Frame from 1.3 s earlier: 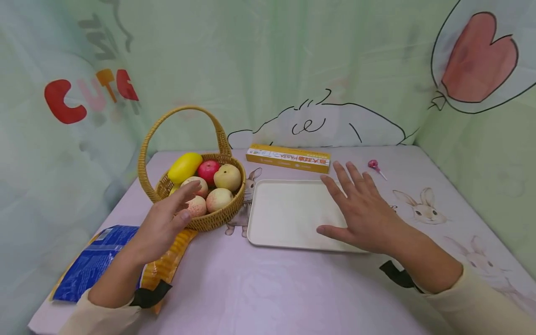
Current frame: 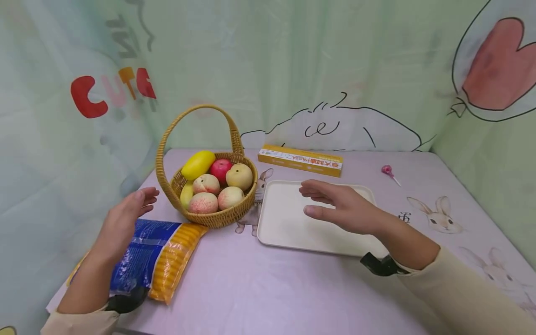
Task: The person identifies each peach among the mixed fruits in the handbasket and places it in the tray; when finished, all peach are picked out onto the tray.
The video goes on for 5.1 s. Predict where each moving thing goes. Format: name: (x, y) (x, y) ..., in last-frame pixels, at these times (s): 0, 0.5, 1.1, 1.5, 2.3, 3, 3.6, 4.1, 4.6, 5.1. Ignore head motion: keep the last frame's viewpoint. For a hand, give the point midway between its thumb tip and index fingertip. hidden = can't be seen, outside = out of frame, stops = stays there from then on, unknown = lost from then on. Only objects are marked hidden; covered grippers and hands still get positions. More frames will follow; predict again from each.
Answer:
left hand: (164, 190) (172, 175) (178, 173) (179, 174) (178, 175) (179, 180) stops
right hand: (315, 198) (304, 193) (288, 188) (280, 185) (269, 176) (258, 170) (247, 167) (245, 167) (246, 174) (249, 178)

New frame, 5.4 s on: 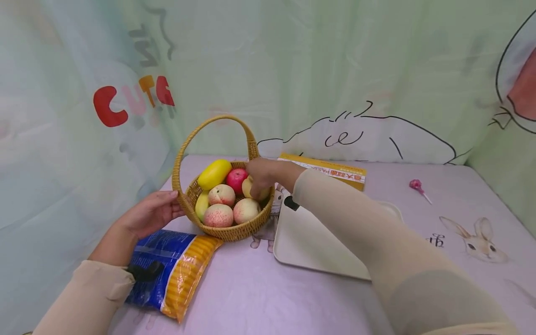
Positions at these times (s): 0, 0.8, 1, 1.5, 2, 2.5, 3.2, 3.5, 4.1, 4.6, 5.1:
yellowish peach: (252, 188) (249, 180) (250, 178) (253, 175) (265, 175) (282, 178) (294, 192) (295, 195) (302, 198) (310, 203) (317, 210)
right hand: (266, 188) (261, 177) (260, 175) (265, 172) (277, 173) (294, 178) (305, 191) (306, 194) (308, 198) (309, 191) (303, 186)

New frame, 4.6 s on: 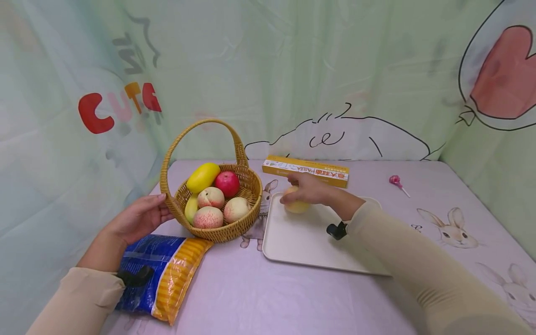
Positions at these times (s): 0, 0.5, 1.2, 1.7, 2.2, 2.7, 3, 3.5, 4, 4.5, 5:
pale pink speckled peach: (237, 209) (237, 209) (237, 209) (237, 209) (237, 209) (237, 209) (237, 209) (235, 209) (234, 210) (233, 206) (234, 195)

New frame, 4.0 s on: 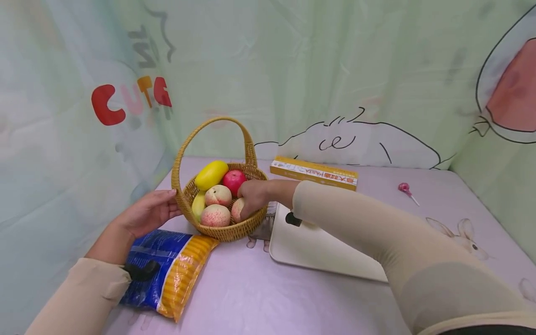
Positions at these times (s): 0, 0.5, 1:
pale pink speckled peach: (242, 209) (241, 206) (244, 195)
right hand: (252, 211) (251, 209) (254, 199)

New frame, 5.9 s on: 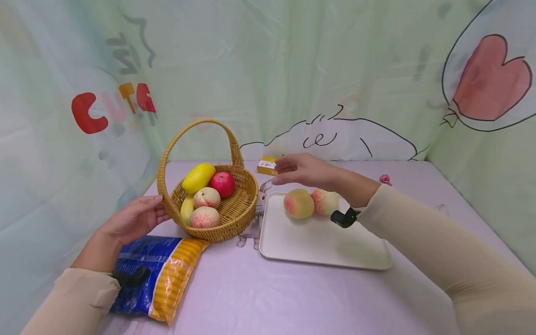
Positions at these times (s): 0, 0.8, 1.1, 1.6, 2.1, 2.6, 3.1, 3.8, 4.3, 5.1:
red-blushed peach with stem: (207, 199) (207, 199) (207, 199) (207, 199) (207, 199) (205, 197) (205, 198) (207, 197) (211, 192) (216, 182)
right hand: (286, 174) (256, 179) (243, 184) (229, 182) (222, 185) (221, 195) (220, 198) (223, 198) (223, 191) (229, 180)

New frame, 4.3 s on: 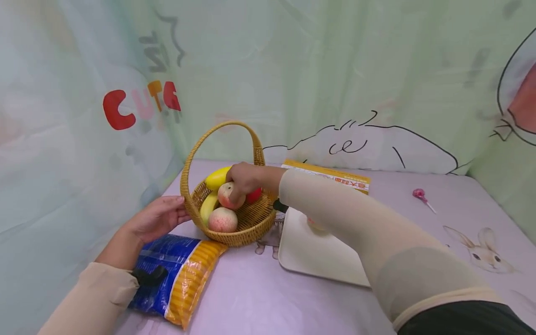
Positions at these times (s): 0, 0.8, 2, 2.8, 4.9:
red-blushed peach with stem: (231, 195) (237, 187) (271, 183) (300, 201) (306, 236)
right hand: (244, 195) (250, 185) (285, 183) (314, 202) (310, 216)

